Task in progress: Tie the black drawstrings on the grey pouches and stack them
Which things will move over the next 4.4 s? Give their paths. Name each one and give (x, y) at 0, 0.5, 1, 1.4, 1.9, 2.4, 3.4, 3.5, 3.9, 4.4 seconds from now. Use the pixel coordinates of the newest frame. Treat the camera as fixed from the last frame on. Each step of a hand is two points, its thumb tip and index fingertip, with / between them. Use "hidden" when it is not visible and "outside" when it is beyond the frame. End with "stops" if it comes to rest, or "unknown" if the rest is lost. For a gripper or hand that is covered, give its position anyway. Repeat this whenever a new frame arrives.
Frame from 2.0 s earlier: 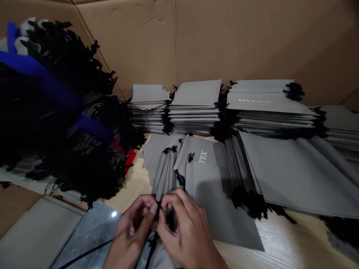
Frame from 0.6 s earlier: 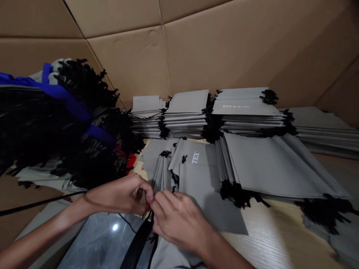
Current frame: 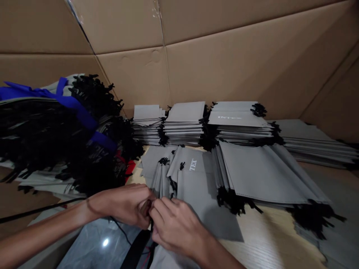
left hand: (141, 221)/(140, 214) (148, 221)/(149, 214) (151, 207)/(152, 206) (150, 201)/(139, 201) (155, 213)/(153, 210) (148, 218)/(152, 215) (142, 212)/(143, 211) (142, 212)/(143, 208) (139, 211)/(136, 217) (134, 206)/(130, 215)
right hand: (153, 223)/(155, 220) (160, 220)/(156, 216) (160, 211)/(158, 207) (161, 215)/(158, 211) (155, 217)/(153, 213) (153, 213)/(143, 206) (150, 210)/(146, 209) (149, 210)/(145, 210) stops

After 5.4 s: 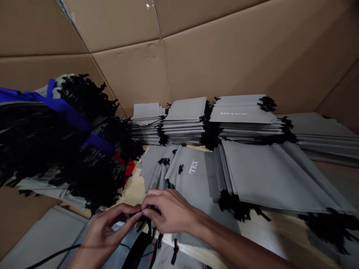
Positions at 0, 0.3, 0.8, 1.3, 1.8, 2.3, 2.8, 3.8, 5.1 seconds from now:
left hand: (139, 216)/(139, 216) (138, 215)/(133, 219) (137, 217)/(139, 214) (140, 211)/(135, 219) (137, 206)/(137, 212) (132, 209)/(128, 227) (138, 213)/(132, 228) (139, 210)/(128, 230) (133, 223)/(122, 242)
right hand: (145, 213)/(141, 213) (145, 214)/(142, 216) (140, 215)/(140, 213) (143, 218)/(142, 222) (145, 212)/(145, 216) (144, 214)/(144, 216) (135, 225)/(135, 214) (142, 224)/(140, 217) (141, 222)/(139, 224)

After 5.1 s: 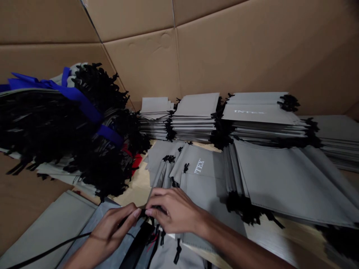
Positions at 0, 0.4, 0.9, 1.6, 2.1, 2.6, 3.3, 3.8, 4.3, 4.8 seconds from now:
grey pouch with black drawstring: (164, 178) (163, 178) (163, 178) (163, 177) (161, 196) (163, 196) (172, 192) (172, 190) (164, 195) (164, 190)
left hand: (140, 213)/(130, 229) (138, 208)/(126, 226) (140, 212)/(138, 223) (136, 208)/(127, 226) (138, 217)/(131, 233) (146, 203)/(141, 210) (179, 198)/(167, 180) unknown
right hand: (148, 213)/(146, 215) (150, 212)/(146, 216) (150, 212)/(149, 217) (150, 212)/(146, 217) (158, 183)/(149, 189) (179, 191)/(171, 189) (184, 184)/(175, 179) (182, 196)/(166, 189) (175, 199)/(173, 198) (170, 209)/(167, 216)

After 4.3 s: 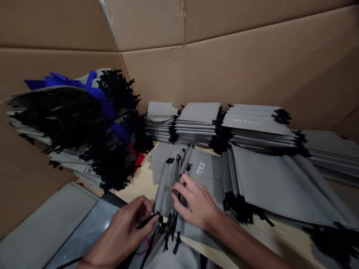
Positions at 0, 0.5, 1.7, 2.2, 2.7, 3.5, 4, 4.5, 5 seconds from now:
grey pouch with black drawstring: (165, 191) (165, 187) (169, 178) (168, 181) (166, 183) (163, 186) (166, 187) stops
left hand: (156, 214)/(151, 216) (154, 223)/(156, 220) unknown
right hand: (175, 195)/(173, 194) (170, 204)/(166, 210) (161, 209)/(163, 204) (163, 208)/(157, 209) (163, 210)/(157, 210) (167, 217)/(162, 213) (169, 216)/(167, 210) (169, 217)/(169, 211) (170, 222)/(169, 212)

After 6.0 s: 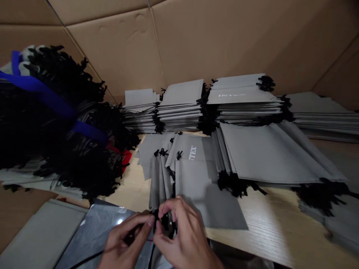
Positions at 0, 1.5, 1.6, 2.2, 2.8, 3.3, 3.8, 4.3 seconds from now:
grey pouch with black drawstring: (159, 184) (160, 183) (160, 182) (160, 177) (157, 176) (157, 179) stops
left hand: (155, 222)/(155, 224) (147, 228)/(140, 217) (151, 226)/(141, 215) (156, 201)/(133, 203) (152, 199)/(144, 203) (144, 210)/(152, 207) (143, 209)/(149, 212) (144, 219)/(145, 213)
right hand: (168, 224)/(162, 216) (165, 226)/(152, 223) (165, 225)/(154, 220) (162, 212)/(168, 199) (159, 210)/(166, 202) (158, 216)/(158, 209) (158, 217)/(159, 209) (154, 223)/(142, 213)

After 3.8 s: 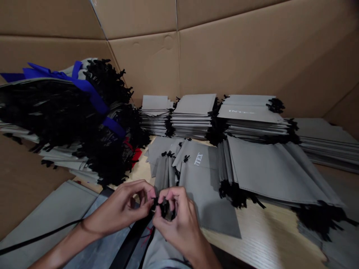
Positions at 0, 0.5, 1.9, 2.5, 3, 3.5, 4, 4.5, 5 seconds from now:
grey pouch with black drawstring: (165, 176) (164, 175) (162, 170) (161, 170) (160, 169) (161, 169) (162, 169) (163, 170) (160, 171)
left hand: (151, 198)/(155, 202) (151, 207)/(151, 203) (139, 206)/(147, 195) (139, 197)/(142, 196) (137, 200)/(137, 198) (134, 200)/(131, 207) (141, 203)/(140, 194) unknown
right hand: (163, 208)/(166, 200) (158, 212)/(151, 201) (149, 198)/(146, 195) (149, 199)/(149, 199) (147, 199)/(146, 198) (147, 199)/(145, 200) (146, 199)/(142, 198) (143, 202)/(146, 202) (148, 203)/(147, 205)

